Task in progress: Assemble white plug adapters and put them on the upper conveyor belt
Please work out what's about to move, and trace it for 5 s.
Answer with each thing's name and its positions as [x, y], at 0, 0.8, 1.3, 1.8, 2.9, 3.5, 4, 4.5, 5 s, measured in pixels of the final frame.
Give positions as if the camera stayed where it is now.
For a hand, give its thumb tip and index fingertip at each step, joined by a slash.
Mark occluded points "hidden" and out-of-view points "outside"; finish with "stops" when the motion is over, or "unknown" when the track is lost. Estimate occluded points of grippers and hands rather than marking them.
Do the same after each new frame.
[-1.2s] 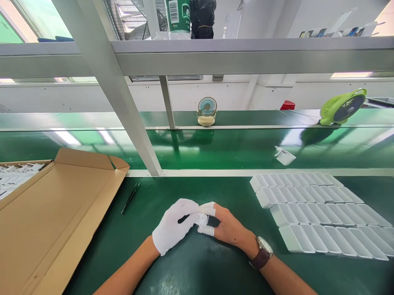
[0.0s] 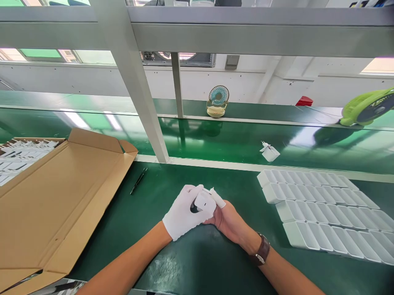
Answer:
white plug adapter: [205, 202] [211, 206] [205, 151] [148, 136] stops
white plug adapter: [270, 152] [270, 152] [270, 152] [270, 152] [217, 180] [207, 197] [199, 186] [186, 157] [178, 138]
left hand: [205, 210]/[204, 187] [203, 207]/[203, 196] [197, 149]/[192, 151] [218, 153]/[208, 148] [211, 186]/[209, 174] [211, 206]/[215, 192] [203, 190]/[204, 179] unknown
right hand: [213, 191]/[200, 198] [204, 211]/[204, 191] [212, 201]/[209, 193] [212, 203]/[209, 196] [226, 183]/[221, 174] [218, 193]/[216, 180] [210, 202]/[208, 189] [209, 206]/[205, 195] [211, 210]/[207, 201]

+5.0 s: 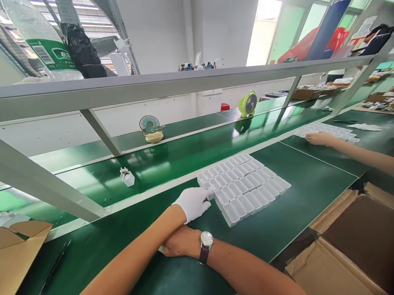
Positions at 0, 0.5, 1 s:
white plastic adapter shell: [209, 193] [161, 195] [141, 216]
left hand: [208, 204]/[211, 197] [160, 203]/[160, 204] [136, 226]/[132, 234]
right hand: [160, 246]/[156, 238] [152, 247]/[155, 237] [157, 236]/[157, 225]

